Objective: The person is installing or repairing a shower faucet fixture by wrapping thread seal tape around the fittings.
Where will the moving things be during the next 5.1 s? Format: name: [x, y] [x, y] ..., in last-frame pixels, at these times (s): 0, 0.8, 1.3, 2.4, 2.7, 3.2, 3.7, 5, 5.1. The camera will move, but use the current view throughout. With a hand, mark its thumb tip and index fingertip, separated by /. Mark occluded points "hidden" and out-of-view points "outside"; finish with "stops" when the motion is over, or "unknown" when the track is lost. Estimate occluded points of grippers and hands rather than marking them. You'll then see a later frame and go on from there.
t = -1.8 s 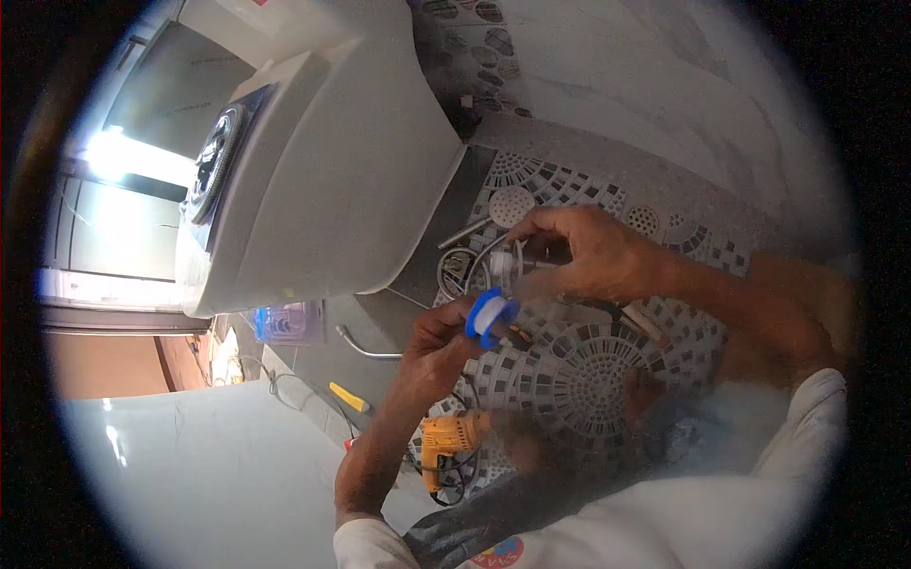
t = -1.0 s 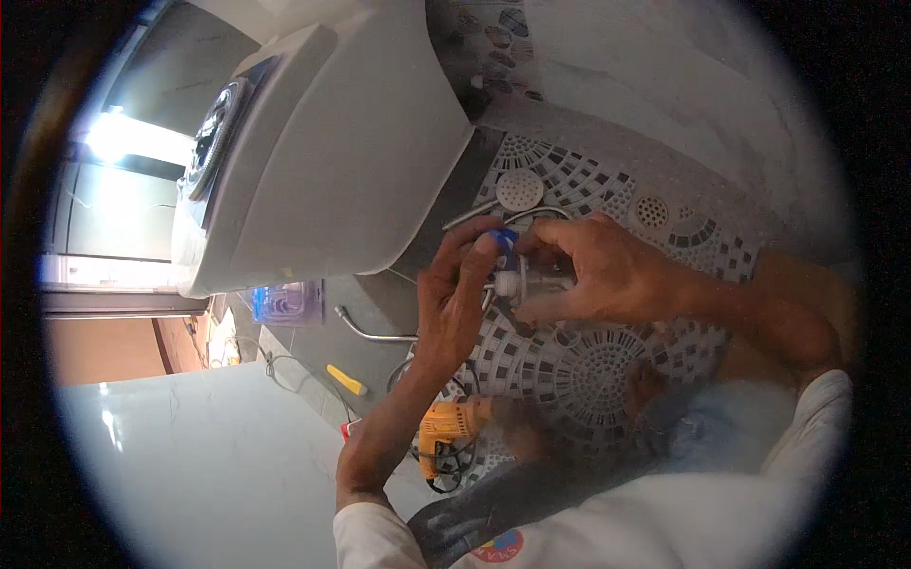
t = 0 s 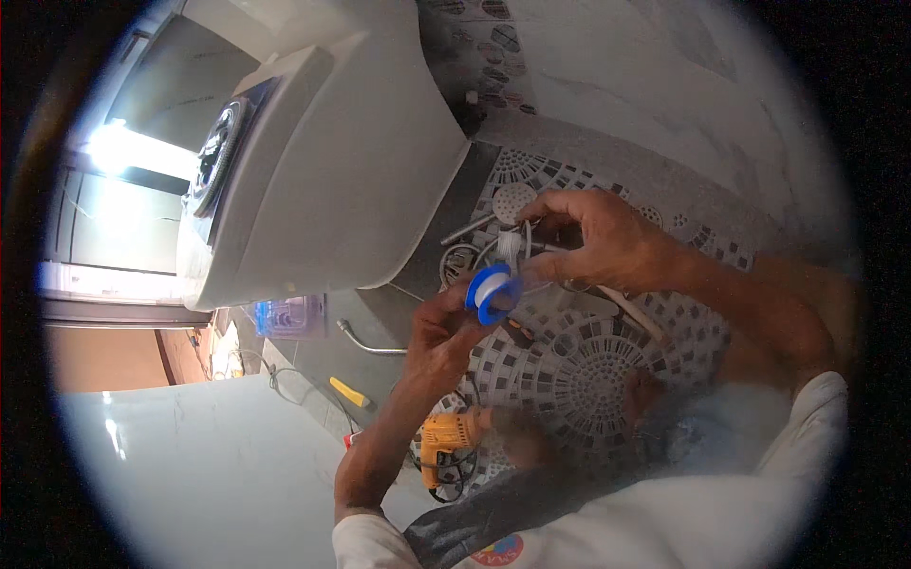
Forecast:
blue spool of thread seal tape: [492, 293] [484, 254] [496, 285] [488, 241] [487, 278] [492, 272] [501, 268] [494, 272] [488, 284]
metal faucet: [552, 249] [539, 308] [556, 252] [539, 282] [553, 246] [551, 288] [548, 278] [552, 256] [553, 252]
left hand: [492, 316]/[499, 293] [477, 257]/[492, 246] [506, 318]/[512, 291] [508, 260]/[514, 254] [501, 312]/[507, 286] [473, 266]/[508, 256] [513, 309]/[520, 282] [510, 314]/[518, 289] [503, 321]/[507, 294]
right hand: [531, 282]/[527, 221] [521, 344]/[520, 288] [535, 286]/[542, 238] [520, 317]/[529, 268] [527, 280]/[530, 223] [534, 330]/[524, 264] [526, 313]/[522, 261] [530, 283]/[538, 235] [530, 277]/[536, 230]

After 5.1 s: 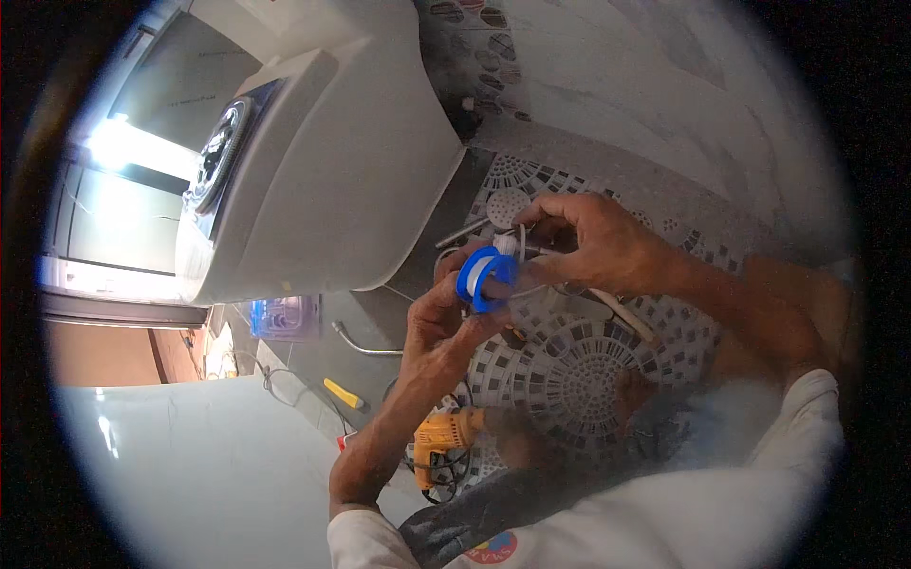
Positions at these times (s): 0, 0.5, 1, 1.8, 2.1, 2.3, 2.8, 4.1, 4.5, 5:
blue spool of thread seal tape: [485, 279] [499, 300] [492, 246] [492, 267] [497, 236] [489, 245] [485, 273] [501, 272] [465, 327] hidden
metal faucet: [548, 250] [554, 259] [538, 309] [551, 277] [541, 287] [550, 253] [549, 273] [571, 276] [562, 235] [413, 64]
left hand: [499, 314]/[503, 289] [477, 319]/[501, 291] [479, 244]/[510, 240] [473, 278]/[502, 272] [508, 262]/[510, 246] [507, 287]/[510, 261] [464, 284]/[496, 258] [503, 306]/[502, 286] [501, 312]/[466, 264] [553, 224]/[399, 157]
right hand: [525, 274]/[532, 230] [534, 294]/[531, 240] [524, 342]/[534, 295] [531, 322]/[532, 262] [522, 328]/[528, 275] [522, 286]/[530, 243] [527, 311]/[515, 246] [538, 272]/[546, 226] [560, 157]/[526, 165] unknown

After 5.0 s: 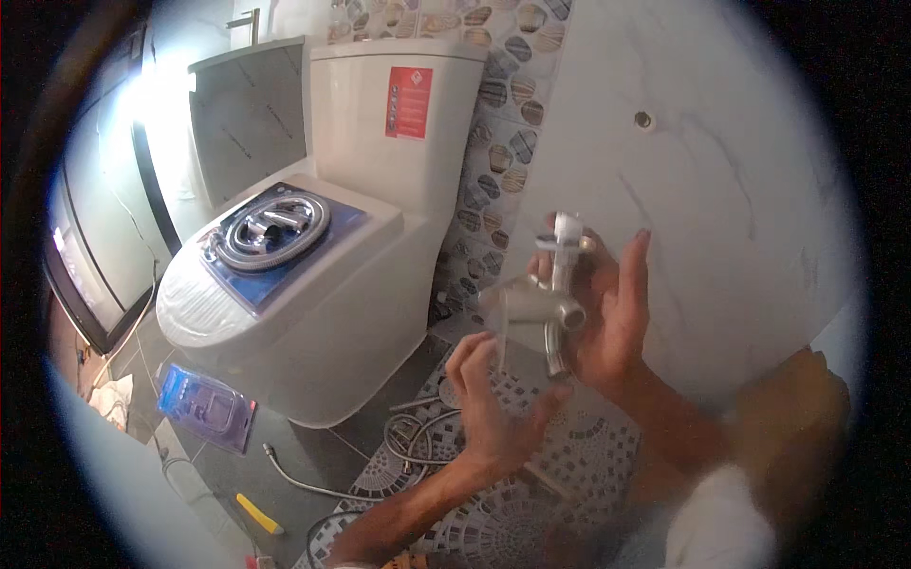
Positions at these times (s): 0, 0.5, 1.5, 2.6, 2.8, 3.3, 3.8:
metal faucet: [545, 302] [470, 247] [621, 137] [627, 115] [633, 114] [633, 119] [634, 134]
left hand: [565, 391]/[498, 340] [445, 300]/[480, 296] [642, 164]/[622, 149] [635, 117]/[636, 122] [633, 113]/[633, 121] [631, 108]/[631, 121] [611, 139]/[622, 123]
right hand: [646, 235]/[548, 228] [551, 164]/[484, 152] [638, 141]/[612, 130] [646, 129]/[620, 119] [636, 150]/[597, 138] [637, 190]/[611, 180] [656, 129]/[632, 144]

